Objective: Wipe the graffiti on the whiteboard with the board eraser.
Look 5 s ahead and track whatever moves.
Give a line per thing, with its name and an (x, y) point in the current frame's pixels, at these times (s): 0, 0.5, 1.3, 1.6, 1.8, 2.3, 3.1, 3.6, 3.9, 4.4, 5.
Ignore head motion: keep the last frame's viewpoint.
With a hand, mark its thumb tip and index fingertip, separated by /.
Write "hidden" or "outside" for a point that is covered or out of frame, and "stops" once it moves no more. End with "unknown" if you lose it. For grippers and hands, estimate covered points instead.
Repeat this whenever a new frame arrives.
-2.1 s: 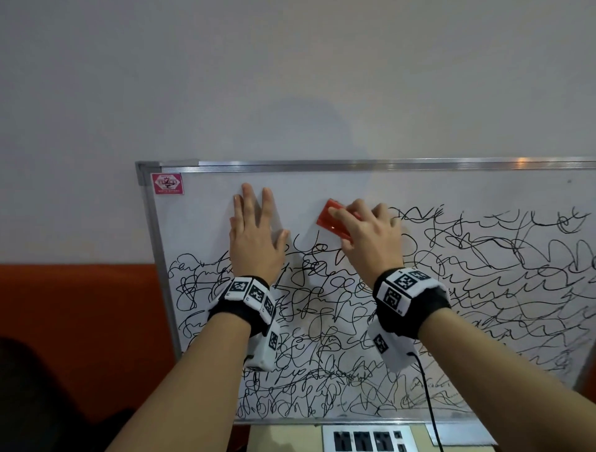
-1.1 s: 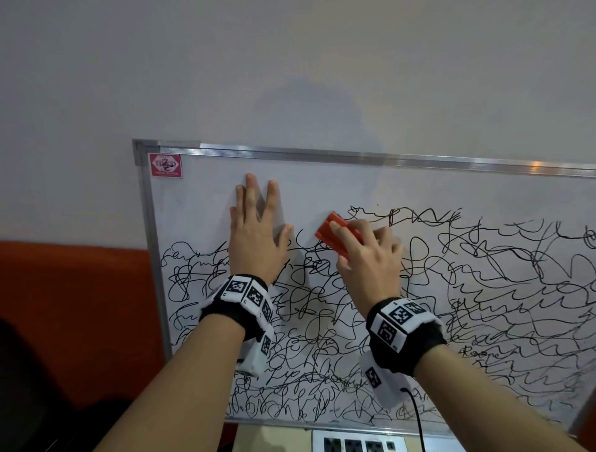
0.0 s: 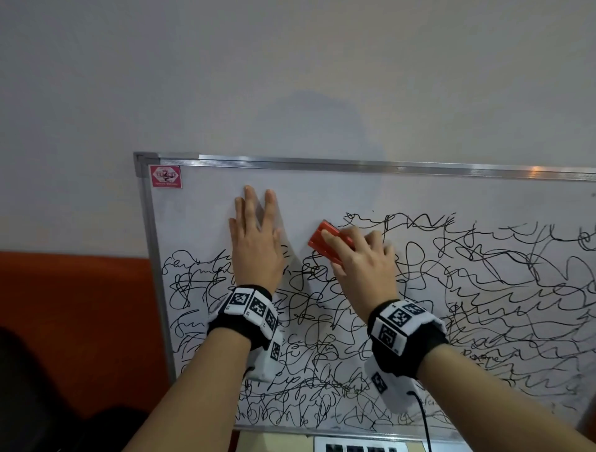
red board eraser: (332, 243) (369, 233) (370, 232) (379, 231) (369, 239) (395, 237) (392, 250) (406, 243) (409, 252) (417, 241) (425, 256)
left hand: (275, 227)/(265, 189) (319, 254)/(314, 193) (318, 234)/(312, 195) (322, 238)/(319, 190) (321, 239)/(319, 191) (318, 239)/(319, 190) (322, 239)/(319, 191) (395, 261)/(366, 190) (389, 254)/(365, 190) (391, 255)/(363, 193) (382, 259)/(363, 194)
right hand: (335, 267)/(329, 234) (372, 258)/(368, 223) (368, 254)/(369, 221) (381, 253)/(378, 219) (374, 262)/(369, 228) (392, 258)/(395, 224) (392, 272)/(391, 237) (399, 261)/(406, 227) (402, 269)/(408, 237) (410, 259)/(417, 227) (417, 273)/(427, 241)

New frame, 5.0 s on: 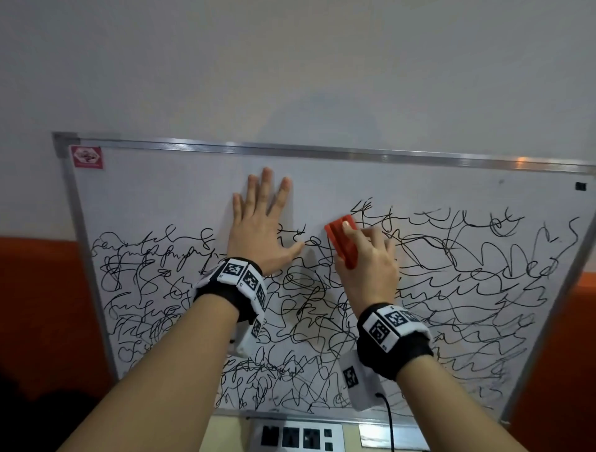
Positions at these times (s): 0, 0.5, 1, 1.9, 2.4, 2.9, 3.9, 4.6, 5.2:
red board eraser: (345, 240) (349, 237) (365, 217) (383, 235) (393, 235) (399, 225) (426, 237) (437, 247) (452, 227)
left hand: (304, 243)/(283, 178) (306, 247)/(283, 179) (299, 243)/(283, 181) (319, 235)/(352, 177) (336, 235)/(351, 180) (336, 239)/(350, 181) (353, 233)/(359, 179) (388, 229)/(386, 182) (395, 233)/(387, 182)
right hand: (337, 257)/(347, 226) (342, 253)/(352, 224) (353, 231)/(370, 203) (375, 256)/(384, 222) (388, 256)/(395, 222) (391, 244)/(399, 212) (414, 251)/(428, 222) (429, 260)/(441, 231) (440, 242)/(453, 213)

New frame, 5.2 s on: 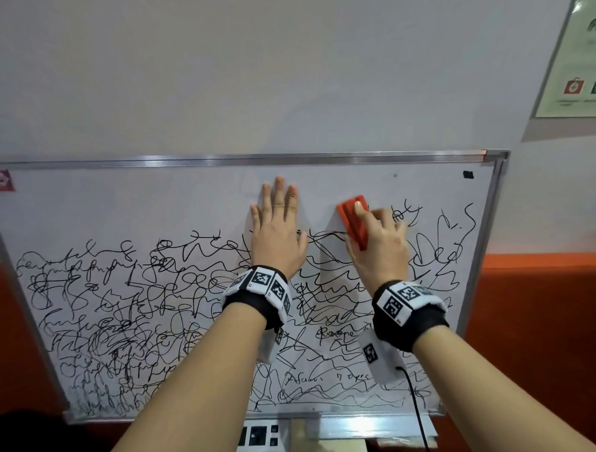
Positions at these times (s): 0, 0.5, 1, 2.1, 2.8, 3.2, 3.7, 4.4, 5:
red board eraser: (357, 221) (358, 245) (368, 237) (385, 244) (398, 236) (409, 228) (409, 238) (429, 224) (446, 252)
left hand: (306, 231)/(291, 184) (310, 232)/(289, 185) (317, 232)/(291, 186) (368, 257)/(332, 182) (375, 233)/(331, 182) (376, 225)/(360, 173) (385, 228)/(359, 176) stops
right hand: (347, 236)/(357, 208) (350, 259)/(360, 231) (361, 251)/(370, 223) (377, 259)/(386, 230) (387, 254)/(401, 224) (399, 244)/(413, 214) (400, 254)/(413, 225) (418, 238)/(432, 213) (433, 263)/(449, 238)

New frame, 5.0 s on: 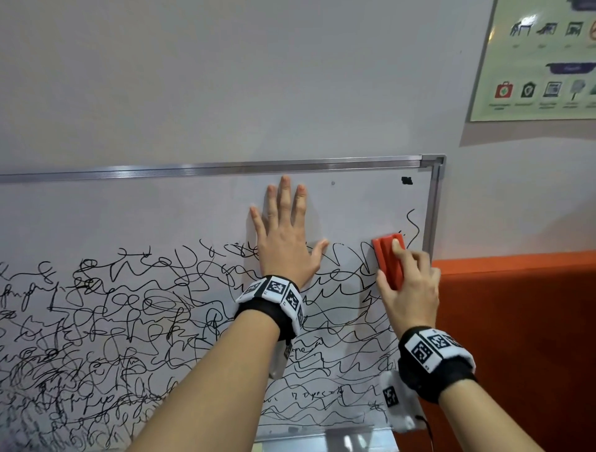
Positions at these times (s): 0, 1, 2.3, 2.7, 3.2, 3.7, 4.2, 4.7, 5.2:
red board eraser: (391, 260) (417, 241) (417, 265) (404, 273) (410, 279) (407, 281) (399, 265) (393, 271) (381, 258)
left hand: (327, 238)/(296, 185) (350, 238)/(343, 181) (368, 271)/(341, 195) (366, 274)/(341, 196) (368, 273)/(340, 196) (365, 274)/(340, 197) (365, 276)/(341, 198) (366, 275)/(341, 197) (358, 279)/(339, 201)
right hand: (379, 272)/(393, 246) (406, 253)/(422, 226) (404, 275)/(421, 251) (393, 281)/(410, 257) (399, 286)/(416, 262) (394, 291)/(410, 266) (387, 279)/(402, 252) (382, 284)/(396, 256) (374, 272)/(385, 244)

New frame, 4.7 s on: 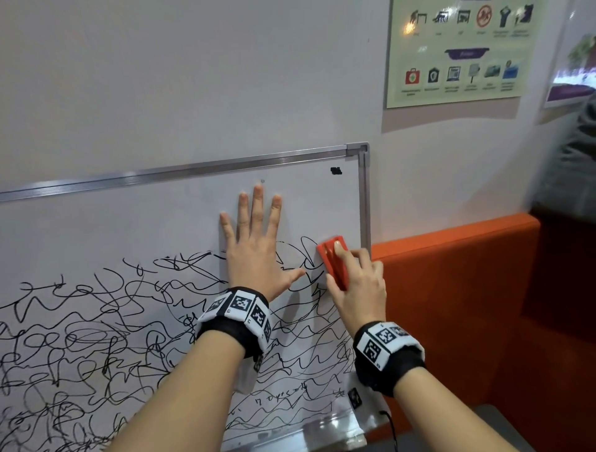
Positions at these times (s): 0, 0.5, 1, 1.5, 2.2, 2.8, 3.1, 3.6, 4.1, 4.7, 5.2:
red board eraser: (335, 261) (322, 250) (319, 257) (312, 252) (293, 244) (296, 276) (295, 272) (293, 272) (276, 254) (268, 253) (261, 265)
left hand: (310, 269)/(273, 194) (302, 274)/(272, 199) (300, 277)/(271, 201) (297, 274)/(262, 199) (270, 289)/(226, 214) (266, 287)/(226, 215) (250, 285)/(226, 216) (249, 285)/(225, 216) (248, 285)/(227, 216) (246, 284)/(226, 218) (249, 289)/(199, 217)
right hand: (327, 276)/(337, 246) (317, 265)/(325, 235) (314, 273)/(318, 244) (306, 269)/(311, 238) (289, 260)/(296, 229) (291, 293)/(294, 262) (291, 289)/(293, 258) (287, 287)/(292, 257) (273, 271)/(277, 241) (262, 272)/(266, 240) (257, 281)/(260, 250)

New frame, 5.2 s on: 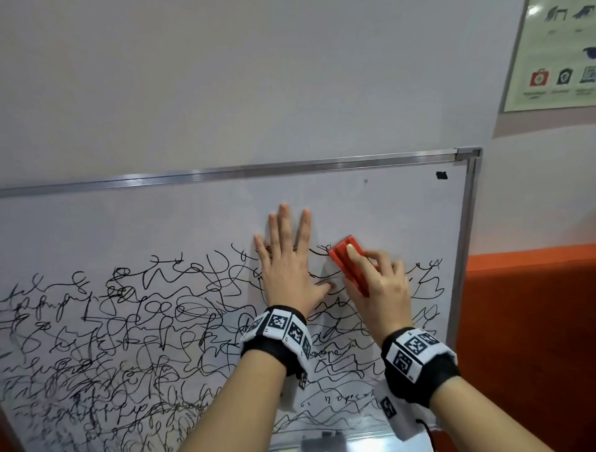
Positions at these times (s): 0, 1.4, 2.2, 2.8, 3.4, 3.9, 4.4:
red board eraser: (351, 264) (345, 269) (353, 260) (343, 270) (321, 266) (321, 279) (318, 249)
left hand: (336, 286)/(300, 212) (336, 286)/(301, 212) (340, 286)/(301, 214) (287, 300)/(262, 214) (294, 293)/(263, 212) (292, 290)/(263, 212) (241, 274)/(205, 206)
right hand: (345, 280)/(352, 249) (338, 287)/(345, 256) (351, 282)/(353, 249) (343, 295)/(341, 260) (318, 285)/(320, 254) (318, 299)/(320, 266) (319, 273)/(309, 233)

